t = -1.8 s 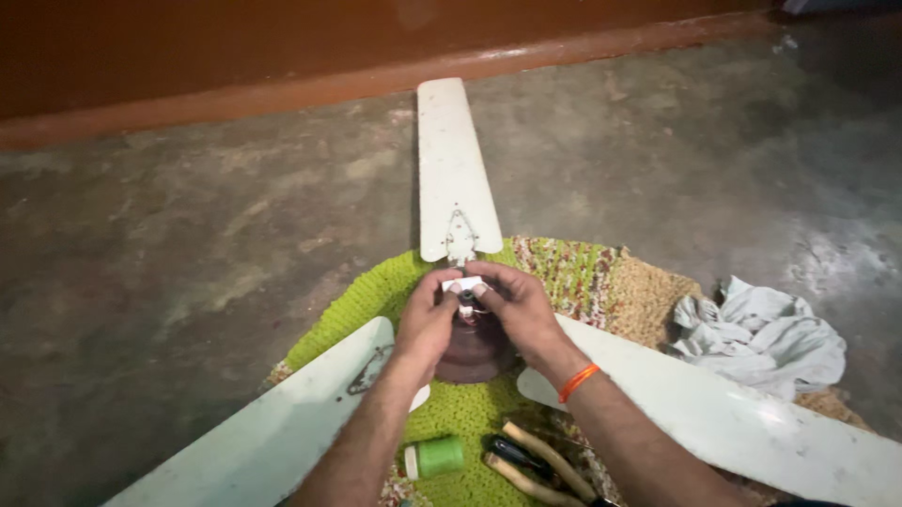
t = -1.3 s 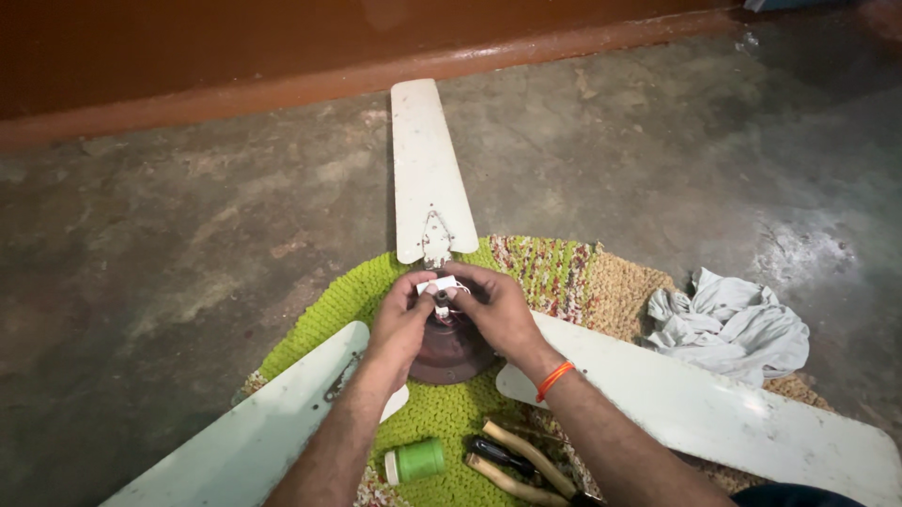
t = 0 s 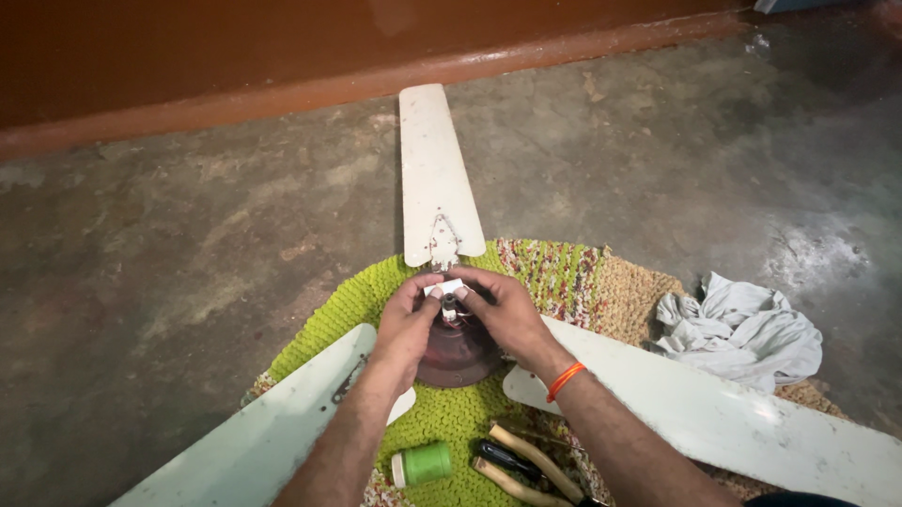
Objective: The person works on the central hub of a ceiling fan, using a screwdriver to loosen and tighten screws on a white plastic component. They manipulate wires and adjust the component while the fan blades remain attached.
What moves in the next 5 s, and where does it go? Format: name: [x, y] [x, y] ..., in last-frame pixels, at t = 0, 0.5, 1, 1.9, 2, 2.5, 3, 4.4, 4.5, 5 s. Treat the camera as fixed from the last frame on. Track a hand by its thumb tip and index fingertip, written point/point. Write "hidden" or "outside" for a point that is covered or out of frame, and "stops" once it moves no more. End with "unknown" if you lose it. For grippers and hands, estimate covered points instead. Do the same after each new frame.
yellow-handled pliers: [540, 475] [540, 475] [540, 475] [540, 475] [540, 475] hidden hidden [511, 447] [521, 394] [542, 270]
black-handled screwdriver: [517, 465] [517, 465] [517, 465] [517, 465] [517, 465] hidden hidden [506, 383] [536, 342] [574, 282]
left hand: [438, 293]/[442, 280] [431, 291]/[438, 276] [430, 293]/[434, 281] [452, 313]/[443, 276] stops
right hand: [457, 294]/[449, 272] [459, 294]/[450, 277] [469, 290]/[465, 270] [461, 373]/[465, 362] [470, 407]/[467, 387] [480, 442]/[464, 431] [486, 477]/[454, 428] [496, 364]/[480, 360] [523, 309]/[514, 302] [610, 268]/[607, 266]

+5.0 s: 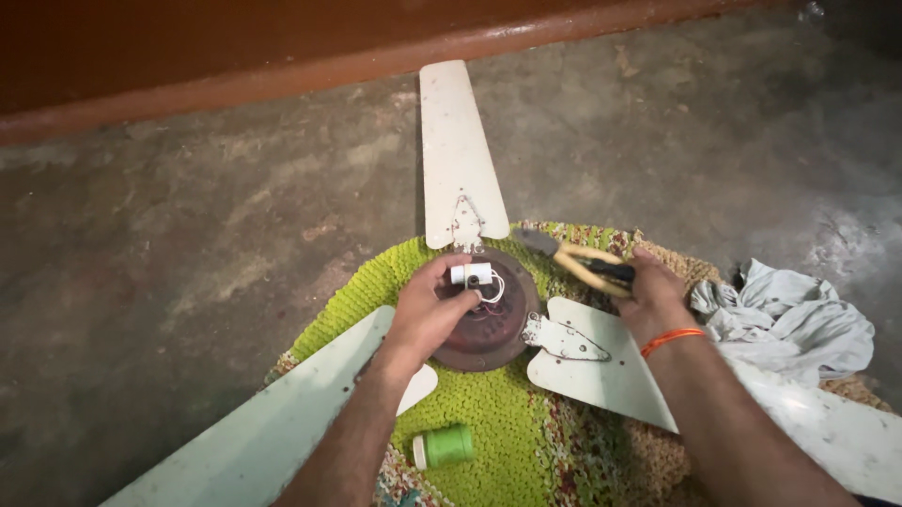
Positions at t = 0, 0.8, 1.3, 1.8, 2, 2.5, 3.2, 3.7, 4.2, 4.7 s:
yellow-handled pliers: [567, 255] [544, 262] stops
green thread spool: [443, 446] [443, 446] [444, 435] [531, 272] [574, 216] [575, 222] stops
left hand: [474, 295]/[469, 260] [477, 296]/[469, 260] [478, 295]/[471, 258] [478, 296]/[472, 259] [479, 296]/[472, 259] [479, 298]/[473, 260] [470, 302]/[465, 254] [481, 337]/[462, 274] [478, 319]/[471, 262] [475, 317]/[466, 261]
right hand: [638, 254]/[636, 252] [479, 348]/[489, 344] [454, 465]/[438, 427] [530, 286]/[519, 250] [565, 224]/[570, 201] [562, 237]/[576, 211] [598, 263]/[610, 239] [587, 280]/[585, 257] [596, 289]/[598, 271] [599, 285]/[597, 274]

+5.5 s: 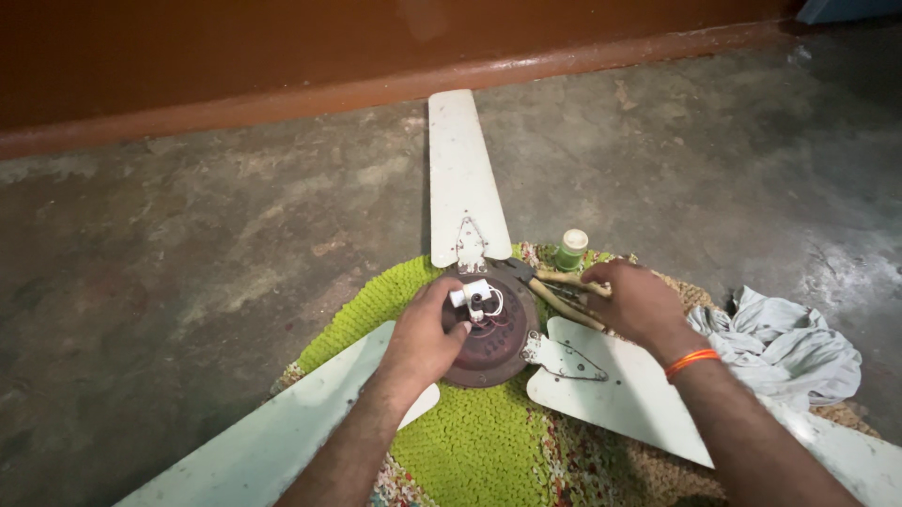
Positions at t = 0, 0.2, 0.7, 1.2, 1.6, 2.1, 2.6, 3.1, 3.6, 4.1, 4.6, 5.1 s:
black-handled screwdriver: [579, 299] [578, 299] [574, 300] [587, 298] [588, 299] [592, 276] [600, 285] [567, 289] [569, 287] [561, 292] [560, 285] [574, 275]
left hand: [466, 327]/[459, 285] [468, 326]/[459, 285] [469, 326]/[460, 289] [470, 328]/[461, 283] [472, 332]/[464, 283] [474, 337]/[461, 283] [470, 354]/[445, 288] [477, 360]/[446, 289] [488, 370]/[437, 295] [489, 370]/[436, 295] [486, 371]/[437, 294] [480, 327]/[468, 274]
right hand: [586, 302]/[586, 283] [551, 302]/[552, 292] [583, 306]/[575, 298] [583, 311]/[581, 296] [593, 311]/[595, 296] [588, 283]/[594, 272] [594, 291]/[607, 259] [557, 295]/[564, 253] [558, 300]/[567, 250] [549, 306]/[557, 257] [548, 303]/[555, 253] [558, 284]/[585, 251]

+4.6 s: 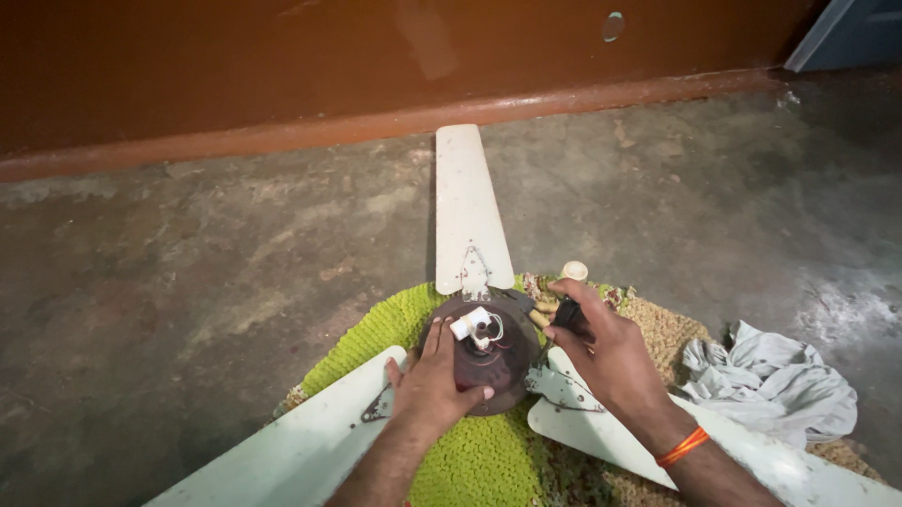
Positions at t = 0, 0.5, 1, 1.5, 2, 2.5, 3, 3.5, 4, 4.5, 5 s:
black-handled screwdriver: [562, 318] [575, 309] [569, 320] [575, 320] [599, 310] [584, 316] [584, 317] [584, 316] [582, 323] [579, 332] [580, 341]
left hand: [488, 402]/[442, 323] [483, 357]/[473, 304] [482, 353]/[470, 308] [479, 354]/[470, 307] [479, 353]/[472, 307] [492, 355]/[477, 305] [488, 361]/[460, 296] [480, 359]/[461, 309] [478, 357]/[461, 311] stops
right hand: [551, 336]/[557, 288] [561, 318]/[586, 286] [561, 317]/[584, 302] [577, 309]/[591, 303] [591, 301]/[610, 293] [563, 322]/[580, 291] [570, 324]/[581, 282] [567, 321]/[581, 290] [569, 319]/[589, 306] [571, 322]/[596, 322] [580, 330]/[598, 332]

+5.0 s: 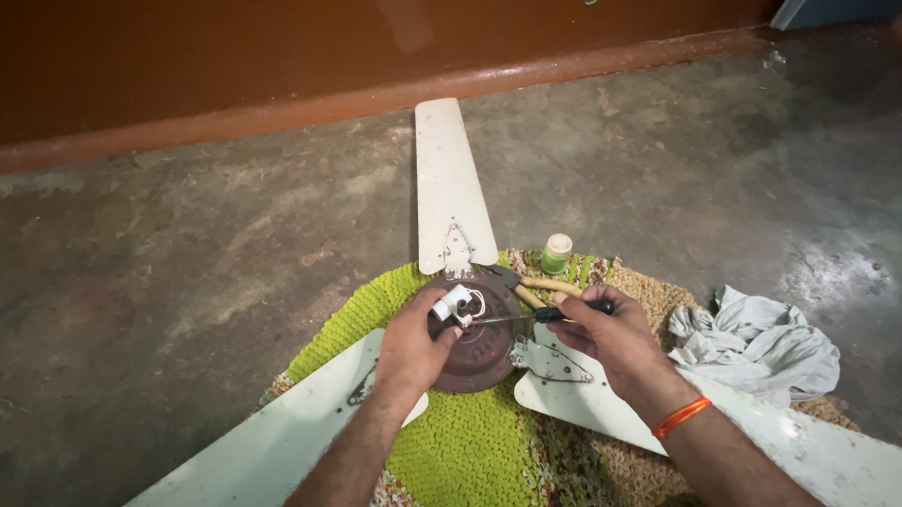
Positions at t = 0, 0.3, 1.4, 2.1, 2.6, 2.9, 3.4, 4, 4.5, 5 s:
small yellow tester screwdriver: hidden hidden hidden hidden hidden [562, 286] [495, 338] [488, 340] [489, 339] [497, 338]
left hand: [459, 332]/[444, 292] [457, 332]/[444, 292] [465, 315]/[448, 286] [468, 303]/[453, 284] [468, 308]/[457, 281] [464, 300]/[454, 279] [457, 295]/[451, 275] [457, 294]/[449, 275] [456, 297]/[449, 277] [437, 296]/[447, 281]
right hand: [566, 302]/[584, 302] [561, 322]/[577, 322] [574, 315]/[575, 305] [572, 304]/[567, 297] [572, 303]/[569, 297] [574, 292]/[573, 282] [512, 356]/[507, 341] [500, 352]/[494, 345] [504, 355]/[499, 344] [515, 348]/[513, 339]

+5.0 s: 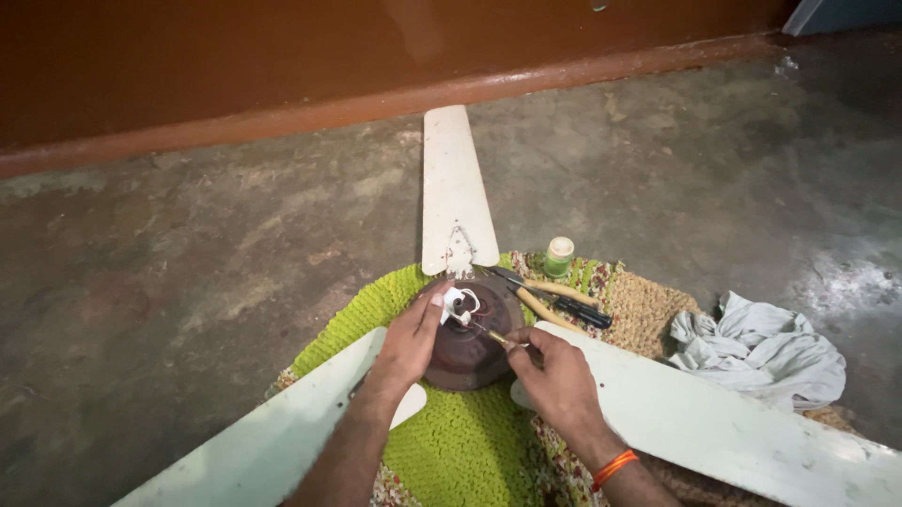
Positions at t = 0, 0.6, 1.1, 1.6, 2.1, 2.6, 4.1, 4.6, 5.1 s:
white cylindrical capacitor with wires: [448, 303] [452, 327] [454, 328] stops
left hand: [438, 295]/[449, 282] [451, 316]/[462, 296] [466, 312]/[463, 295] [464, 307]/[463, 297] stops
right hand: [515, 348]/[513, 339] [512, 349]/[508, 348] [510, 344]/[503, 350] [510, 343]/[504, 353] [509, 344]/[504, 360] [507, 343]/[506, 365] [503, 346]/[485, 364] [499, 343]/[484, 355] [490, 349]/[479, 358]

